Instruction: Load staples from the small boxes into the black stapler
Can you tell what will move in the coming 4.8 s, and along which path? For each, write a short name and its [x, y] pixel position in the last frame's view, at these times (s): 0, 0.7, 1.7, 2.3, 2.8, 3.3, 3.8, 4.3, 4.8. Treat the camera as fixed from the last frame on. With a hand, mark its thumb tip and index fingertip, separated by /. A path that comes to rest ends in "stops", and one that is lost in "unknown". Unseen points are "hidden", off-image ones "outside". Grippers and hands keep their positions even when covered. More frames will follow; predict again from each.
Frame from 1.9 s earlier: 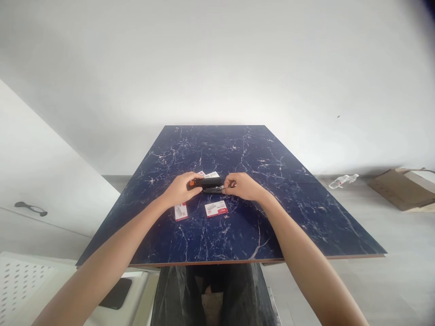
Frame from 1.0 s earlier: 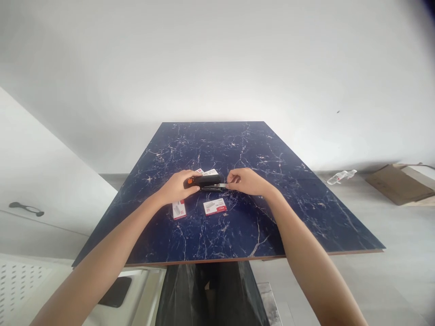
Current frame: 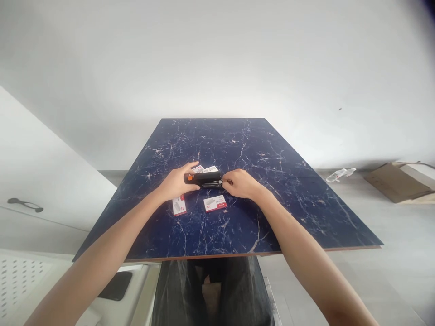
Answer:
black stapler with orange button: [203, 179] [204, 178] [204, 176] [209, 182] [209, 182] [209, 182] [209, 182] [209, 182] [212, 179]
red and white staple box: [215, 203] [215, 203] [215, 203] [215, 207] [206, 211] [204, 203] [198, 189] [199, 193] [202, 188]
red and white staple box: [179, 206] [179, 206] [179, 206] [190, 215] [198, 191] [199, 194] [196, 199] [196, 203] [200, 199]
red and white staple box: [198, 168] [198, 168] [198, 168] [198, 168] [198, 168] [193, 177] hidden hidden hidden
small white staple box: [211, 169] [211, 169] [211, 169] [211, 169] [211, 169] [211, 169] [211, 169] [205, 172] [203, 173]
left hand: [200, 187]/[200, 162] [200, 186]/[200, 164] [200, 186]/[201, 168] [190, 212]/[199, 186] [197, 195]/[204, 178] [193, 189]/[199, 174] [198, 208]/[203, 179] [199, 209]/[204, 184] [201, 206]/[201, 187]
right hand: [227, 183]/[228, 188] [223, 182]/[228, 188] [213, 189]/[223, 190] [215, 210]/[225, 202] [205, 215]/[213, 214] [205, 215]/[202, 208] [209, 167]/[208, 167] [203, 182]/[200, 177] [212, 180]/[215, 172]

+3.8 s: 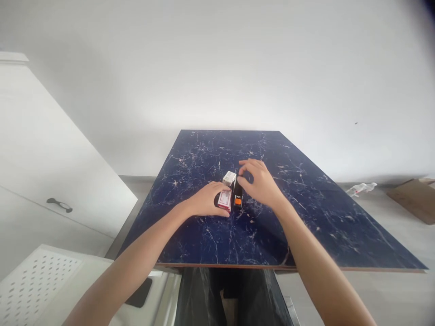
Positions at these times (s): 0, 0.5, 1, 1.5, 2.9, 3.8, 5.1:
black stapler with orange button: [239, 192] [239, 192] [239, 189] [239, 190] [297, 184] [318, 178] [325, 179]
red and white staple box: [224, 198] [225, 202] [229, 197] [228, 197] [287, 188] [312, 183] [313, 184]
red and white staple box: [224, 207] [225, 212] [228, 207] [227, 207] [286, 198] [311, 191] [312, 192]
small white staple box: [230, 177] [227, 182] [226, 183] [227, 182] [280, 176] [302, 172] [303, 172]
left hand: [228, 216]/[230, 189] [228, 218]/[231, 193] [230, 215]/[229, 196] [232, 212]/[231, 186] [296, 202]/[282, 180] [321, 196]/[298, 176] [254, 204]/[262, 196]
right hand: [239, 178]/[237, 178] [230, 191]/[225, 187] [239, 190]/[239, 182] [240, 191]/[238, 186] [300, 186]/[294, 184] [325, 179]/[315, 178] [239, 221]/[230, 188]

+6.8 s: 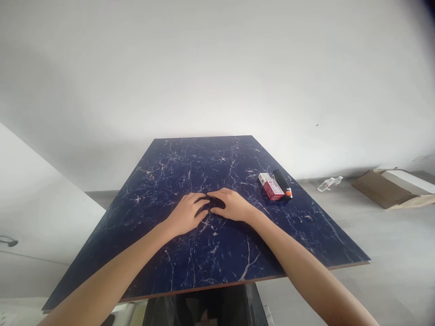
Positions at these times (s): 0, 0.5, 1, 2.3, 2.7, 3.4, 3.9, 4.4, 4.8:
black stapler with orange button: [282, 184] [280, 174] [267, 182] [167, 182] [161, 188] [163, 189] [165, 193] stops
red and white staple box: [275, 188] [275, 188] [258, 187] [141, 186] [146, 184] [144, 175] [141, 175] [150, 181] [148, 191]
red and white staple box: [275, 197] [275, 197] [258, 196] [147, 191] [149, 192] [149, 192] [149, 192] hidden hidden
small white staple box: [265, 177] [265, 177] [252, 178] [155, 178] stops
left hand: [207, 210]/[212, 201] [203, 204]/[207, 198] [192, 193]/[193, 182] [144, 185]/[143, 184] [154, 185]/[155, 182] [143, 176]/[141, 172] [133, 176]/[135, 173] [148, 179]/[150, 175] [152, 198]/[156, 194]
right hand: [212, 209]/[206, 195] [272, 171]/[279, 161] [265, 186]/[267, 190] [158, 189]/[172, 181] [173, 179]/[173, 183] [171, 194]/[168, 171] [171, 196]/[173, 184] [180, 193]/[175, 184] [181, 190]/[177, 184]

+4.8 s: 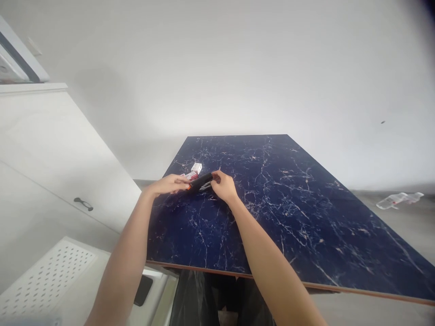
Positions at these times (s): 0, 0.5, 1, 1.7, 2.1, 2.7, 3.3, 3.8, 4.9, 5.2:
red and white staple box: [188, 177] [187, 178] [187, 176] [190, 170] [192, 165] [195, 164] [198, 168] [200, 170] [206, 168] [205, 170]
silver strip of staples: hidden hidden hidden [221, 183] [219, 180] [217, 174] [219, 164] [216, 168] hidden hidden
left hand: [190, 185]/[192, 183] [190, 189]/[191, 186] [185, 174]/[184, 174] [186, 168]/[187, 167] [189, 167]/[187, 162] [189, 166]/[189, 159] [193, 168]/[191, 166] [195, 170]/[193, 168] [197, 169]/[199, 165] [199, 173]/[199, 167]
right hand: [214, 182]/[210, 175] [218, 184]/[212, 177] [224, 186]/[216, 185] [227, 185]/[226, 186] [210, 192]/[204, 184] [221, 172]/[217, 168] [222, 164]/[222, 164] [215, 169]/[218, 167] [216, 165]/[217, 164] [217, 165]/[217, 166]

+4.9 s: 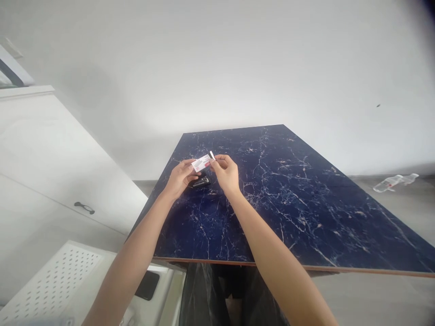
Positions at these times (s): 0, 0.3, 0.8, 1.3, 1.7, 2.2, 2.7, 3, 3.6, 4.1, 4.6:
black stapler with orange button: [199, 181] [199, 181] [199, 181] [199, 181] [194, 179] [194, 180] [199, 180] [200, 179] [201, 179] [200, 177] [217, 200]
red and white staple box: [202, 163] [200, 164] [199, 165] [181, 156] [178, 164] [174, 174] [174, 174] [174, 174] [177, 165] [201, 158] [231, 178]
left hand: [193, 165]/[195, 161] [195, 168]/[195, 162] [194, 168]/[194, 162] [177, 158]/[176, 157] [177, 166]/[180, 168] [187, 186]/[187, 177] [190, 187]/[190, 180] [187, 185]/[184, 172] [179, 163]/[179, 161] [201, 168]/[201, 160] [227, 186]/[230, 177]
right hand: [212, 159]/[213, 158] [213, 159]/[213, 160] [211, 162]/[209, 163] [208, 167]/[206, 162] [210, 171]/[207, 170] [208, 182]/[206, 172] [212, 181]/[209, 166] [214, 180]/[210, 167] [209, 180]/[209, 168] [209, 179]/[207, 164] [241, 197]/[234, 194]

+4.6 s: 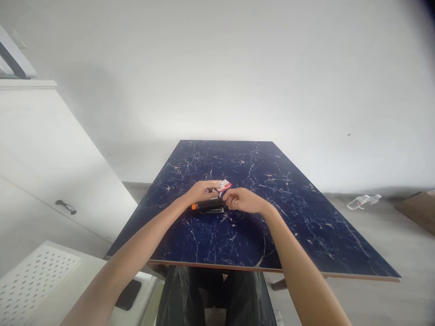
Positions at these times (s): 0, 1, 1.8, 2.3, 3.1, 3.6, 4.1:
black stapler with orange button: [209, 206] [209, 205] [210, 207] [221, 200] [224, 196] [224, 192] [226, 193]
red and white staple box: [224, 187] [243, 201] [245, 224] stops
red and white staple box: [170, 183] [170, 183] [180, 203] [188, 214] stops
small white staple box: hidden [231, 203] [237, 210] [237, 210] [237, 210] [254, 195] hidden
left hand: [218, 194]/[222, 186] [212, 195]/[217, 195] [182, 199]/[180, 193] [209, 193]/[212, 186] [218, 203]/[221, 189] [213, 192]/[217, 189] [213, 190]/[218, 187]
right hand: [231, 205]/[225, 202] [234, 215]/[232, 206] [227, 206]/[221, 194] [232, 200]/[228, 197] [243, 221]/[249, 216] [256, 196]/[258, 195] [235, 196]/[233, 191]

